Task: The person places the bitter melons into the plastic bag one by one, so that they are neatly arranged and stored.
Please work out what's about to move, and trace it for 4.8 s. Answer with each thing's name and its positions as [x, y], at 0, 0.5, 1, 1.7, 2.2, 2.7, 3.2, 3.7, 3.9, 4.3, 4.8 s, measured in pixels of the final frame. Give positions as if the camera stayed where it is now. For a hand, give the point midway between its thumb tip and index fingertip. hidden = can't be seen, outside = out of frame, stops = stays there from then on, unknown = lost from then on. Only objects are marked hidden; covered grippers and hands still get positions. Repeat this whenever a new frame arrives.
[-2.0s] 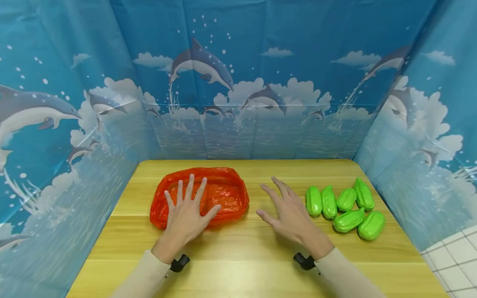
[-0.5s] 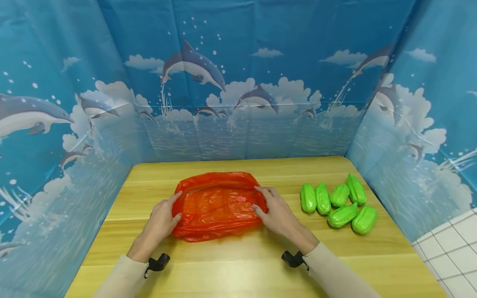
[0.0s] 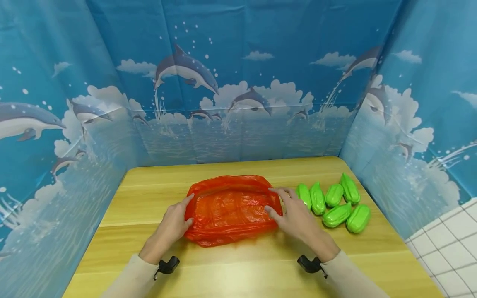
green bitter melon: [304, 197] [304, 197] [302, 199] [301, 200] [301, 198] [300, 197] [298, 191] [296, 186] [293, 183] [286, 182] [274, 185]
left hand: [200, 207] [206, 209] [208, 209] stops
right hand: [276, 197] [302, 189] [305, 195] [303, 196] [302, 196] [302, 194] [301, 189] [299, 184] [297, 182] [290, 181] [278, 184]

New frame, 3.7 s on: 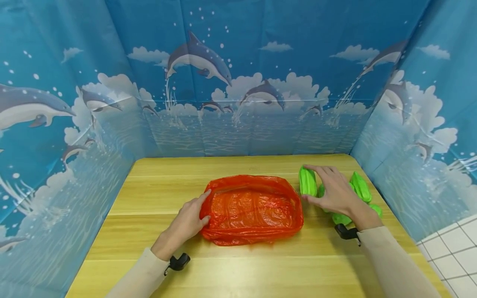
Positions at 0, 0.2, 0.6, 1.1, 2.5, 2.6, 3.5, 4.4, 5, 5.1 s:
green bitter melon: [308, 183] [306, 181] [298, 179] [286, 182] [246, 193] [244, 195] [231, 204] [219, 209] stops
right hand: [310, 181] [309, 179] [301, 178] [289, 181] [249, 194] [246, 196] [233, 205] [227, 208] stops

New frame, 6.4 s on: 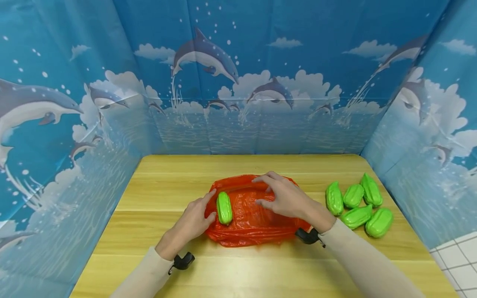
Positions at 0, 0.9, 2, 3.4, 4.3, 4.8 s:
green bitter melon: [334, 199] [334, 199] [334, 199] [326, 195] [326, 190] [325, 188]
right hand: [261, 193] [296, 179] [333, 187] [326, 193] [326, 188] [324, 185]

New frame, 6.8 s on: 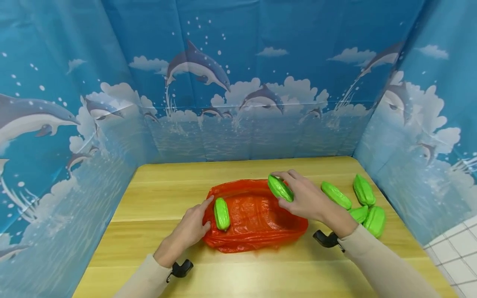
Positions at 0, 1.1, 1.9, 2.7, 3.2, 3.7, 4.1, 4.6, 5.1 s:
green bitter melon: [281, 190] [246, 204] [239, 208] [236, 212] stops
right hand: [282, 185] [246, 198] [238, 202] [247, 201] [269, 192] [292, 186] [314, 184] [331, 186] [336, 190]

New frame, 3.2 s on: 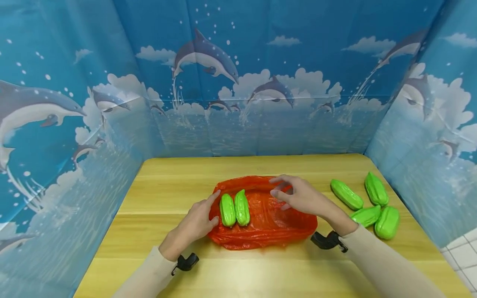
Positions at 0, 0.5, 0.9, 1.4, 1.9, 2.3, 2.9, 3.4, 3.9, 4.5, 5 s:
green bitter melon: [347, 195] [347, 195] [347, 195] [347, 195] [347, 195] [343, 192] [343, 191] [341, 190] [341, 188] [334, 183] [326, 182]
right hand: [277, 188] [301, 183] [324, 181] [342, 184] [347, 189] [347, 190] [348, 189] [346, 187] [345, 185] [338, 181] [329, 181]

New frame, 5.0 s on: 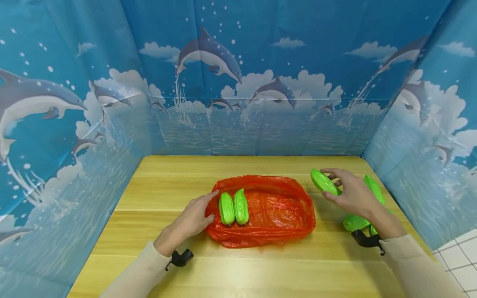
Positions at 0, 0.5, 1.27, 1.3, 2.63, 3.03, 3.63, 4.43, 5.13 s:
green bitter melon: [326, 183] [319, 182] [309, 180] [308, 180] [279, 187] [273, 191] [266, 195] [260, 199] [258, 203]
right hand: [328, 182] [321, 181] [312, 179] [311, 179] [282, 185] [276, 188] [269, 190] [263, 195] [261, 197]

